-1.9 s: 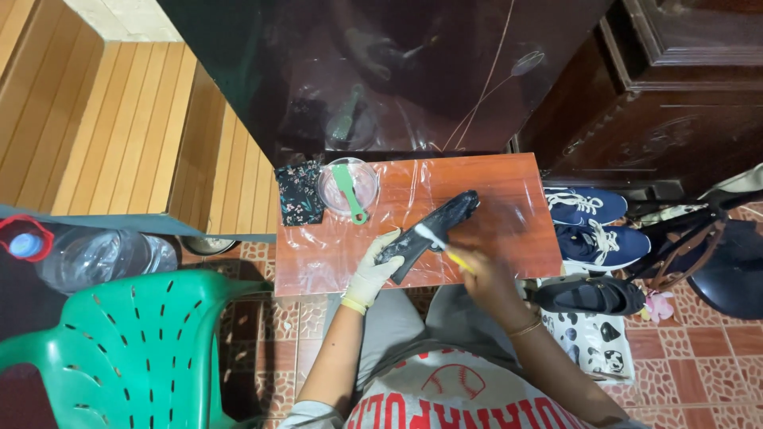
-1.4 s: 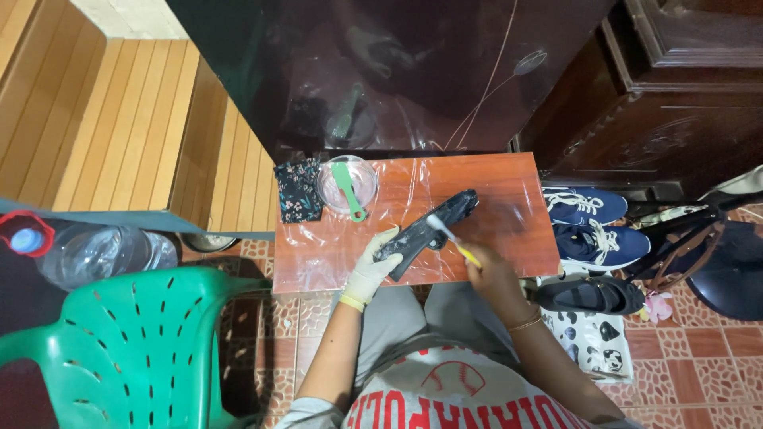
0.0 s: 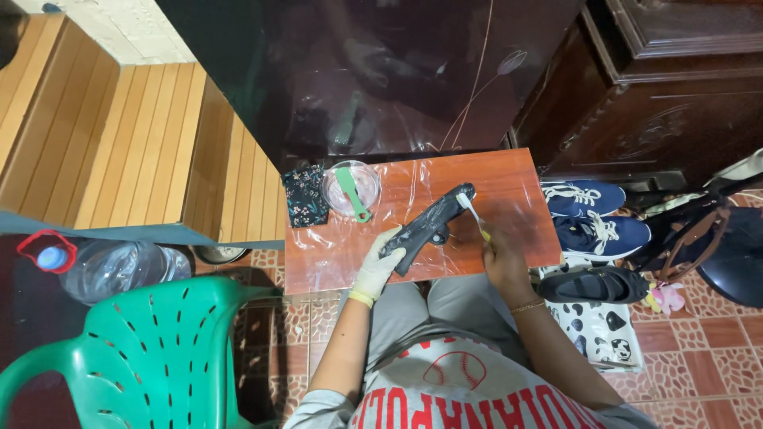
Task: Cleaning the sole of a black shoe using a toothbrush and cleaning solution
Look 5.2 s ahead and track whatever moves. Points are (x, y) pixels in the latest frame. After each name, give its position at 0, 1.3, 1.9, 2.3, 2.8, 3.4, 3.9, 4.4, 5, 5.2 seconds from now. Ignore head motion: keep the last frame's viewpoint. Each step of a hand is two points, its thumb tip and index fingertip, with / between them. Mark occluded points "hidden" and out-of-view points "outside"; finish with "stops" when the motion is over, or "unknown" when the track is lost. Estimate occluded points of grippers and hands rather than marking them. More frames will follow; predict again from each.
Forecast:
black strap shoe: (427, 229) (425, 222) (425, 222) (427, 225) (425, 228) (425, 221) (423, 218) (422, 212) stops
yellow and white toothbrush: (477, 219) (478, 214) (465, 223) (440, 226) (381, 191) (451, 232) (432, 249) (421, 254) (419, 240) (419, 240)
left hand: (405, 247)/(397, 227) (399, 241)/(393, 224) (403, 245)/(395, 225) (406, 247)/(397, 226) (405, 247)/(396, 226) (402, 246)/(391, 225) (399, 245)/(390, 228) (406, 256)/(387, 230) stops
right hand: (485, 239)/(481, 231) (480, 236)/(482, 224) (471, 243)/(470, 228) (454, 246)/(445, 231) (401, 197)/(395, 198) (469, 258)/(462, 234) (449, 272)/(441, 257) (439, 274)/(429, 260) (434, 257)/(422, 242) (434, 257)/(420, 241)

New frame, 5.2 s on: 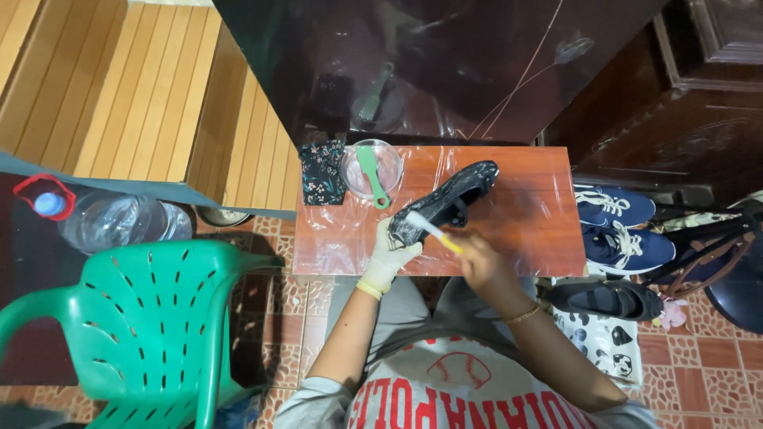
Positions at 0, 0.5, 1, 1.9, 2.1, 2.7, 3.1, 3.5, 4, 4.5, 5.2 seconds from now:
yellow and white toothbrush: (439, 235) (449, 238) (447, 255) (433, 245) (440, 232) (440, 237) (449, 235) (508, 200) (519, 199) (511, 200) (509, 200)
right hand: (452, 255)/(440, 237) (459, 257)/(451, 240) (460, 273)/(450, 256) (448, 262)/(439, 248) (457, 253)/(446, 237) (457, 256)/(448, 241) (463, 256)/(453, 240) (517, 226)/(515, 208) (528, 225)/(527, 208) (519, 225)/(517, 209) (512, 224)/(514, 212)

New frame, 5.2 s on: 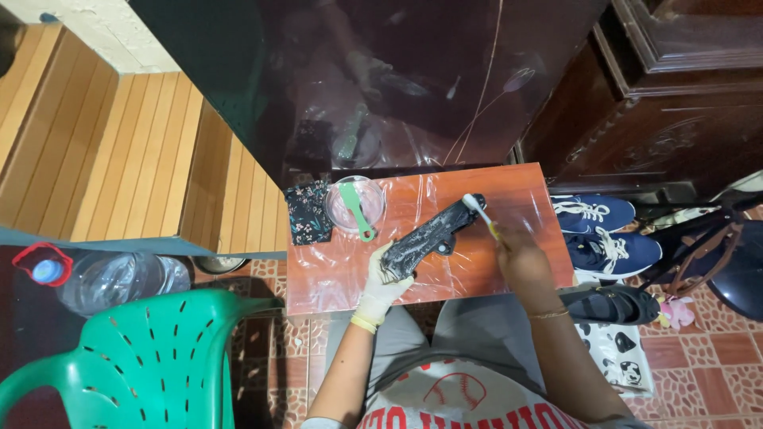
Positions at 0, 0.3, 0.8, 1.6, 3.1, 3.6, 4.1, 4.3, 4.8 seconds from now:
black strap shoe: (433, 236) (434, 237) (435, 238) (435, 237) (429, 239) (433, 247) (452, 262) (453, 268) (451, 271)
yellow and white toothbrush: (486, 220) (475, 226) (442, 255) (430, 261) (461, 253) (474, 257) (470, 288) (476, 277) (478, 270)
left hand: (414, 280)/(388, 242) (415, 283)/(389, 243) (416, 283)/(391, 244) (417, 284)/(391, 246) (394, 243)/(387, 233) (431, 248)/(404, 222) (466, 294)/(448, 239) (460, 294)/(456, 243) (470, 303)/(453, 228)
right hand: (493, 243)/(493, 231) (487, 248)/(489, 246) (458, 276)/(448, 260) (445, 278)/(437, 264) (468, 277)/(465, 259) (481, 277)/(478, 261) (510, 304)/(487, 287) (511, 294)/(483, 276) (515, 285)/(498, 280)

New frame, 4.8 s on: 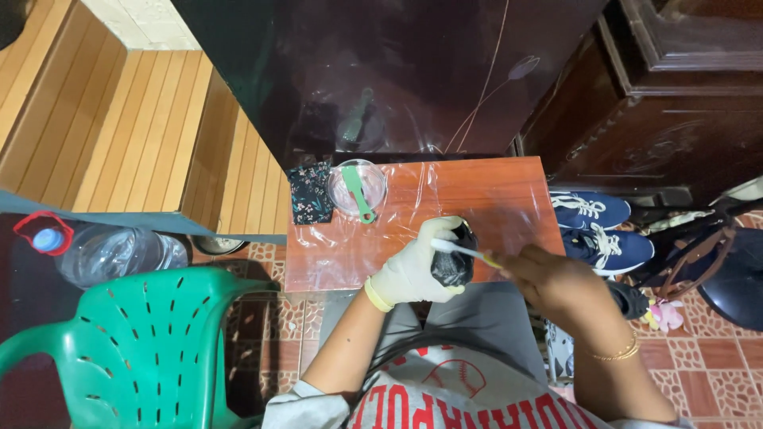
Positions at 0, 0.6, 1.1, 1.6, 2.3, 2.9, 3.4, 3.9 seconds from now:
black strap shoe: (452, 254) (450, 251) (443, 223) (436, 226) (438, 218) stops
yellow and white toothbrush: (478, 256) (472, 262) (457, 265) (396, 193) (436, 263) (432, 273) (446, 254) (472, 227)
left hand: (469, 286)/(457, 212) (472, 289)/(459, 211) (441, 280)/(428, 240) (431, 271)/(419, 244) (420, 268)/(406, 225) (421, 263)/(407, 222) (420, 263)/(405, 224) (421, 263)/(422, 243)
right hand: (514, 273)/(497, 267) (498, 280)/(486, 266) (471, 282)/(460, 267) (416, 209)/(409, 202) (455, 282)/(444, 265) (455, 290)/(440, 277) (466, 278)/(459, 266) (485, 255)/(482, 242)

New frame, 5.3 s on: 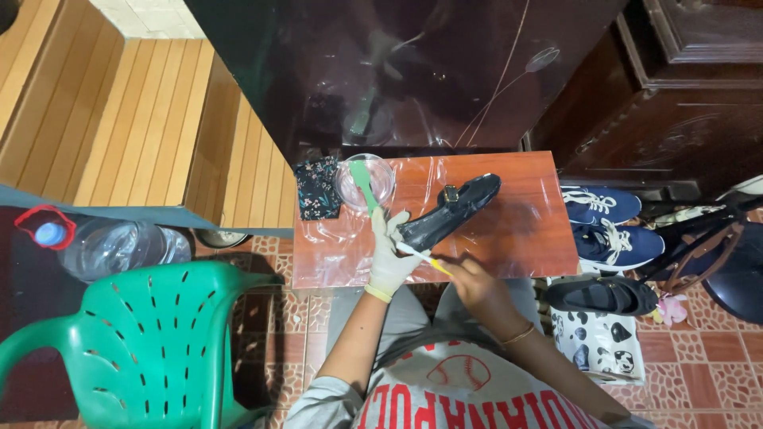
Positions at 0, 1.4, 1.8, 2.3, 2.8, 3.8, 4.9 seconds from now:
black strap shoe: (448, 212) (457, 219) (454, 218) (458, 227) stops
yellow and white toothbrush: (429, 260) (489, 223) (491, 222) (519, 218) (518, 218) (515, 217) (512, 222)
left hand: (426, 253)/(376, 209) (433, 254)/(431, 230) (429, 251)/(427, 227) (438, 263)/(431, 232) (437, 265)/(425, 226) stops
right hand: (450, 279)/(440, 266) (508, 225)/(502, 249) (511, 245)/(506, 236) (528, 239)/(523, 228) (527, 236)/(525, 231) (521, 237)/(522, 230) (521, 242)/(518, 230)

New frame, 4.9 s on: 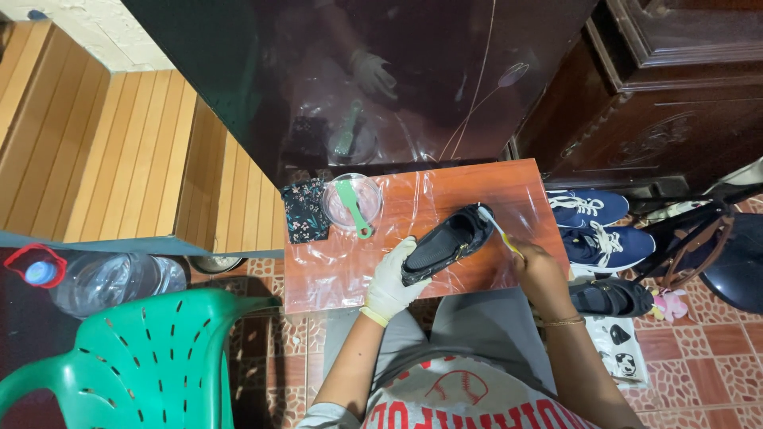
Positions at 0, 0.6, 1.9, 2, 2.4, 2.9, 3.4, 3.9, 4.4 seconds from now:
yellow and white toothbrush: (502, 234) (510, 226) (493, 218) (489, 220) (481, 221) (496, 214) (488, 219) (481, 220) (452, 197)
right hand: (512, 253)/(508, 241) (519, 250)/(516, 231) (504, 240)/(501, 229) (494, 242)/(494, 232) (489, 244)/(487, 232) (505, 231)/(502, 223) (500, 239)/(496, 228) (496, 242)/(490, 229) (471, 222)/(464, 203)

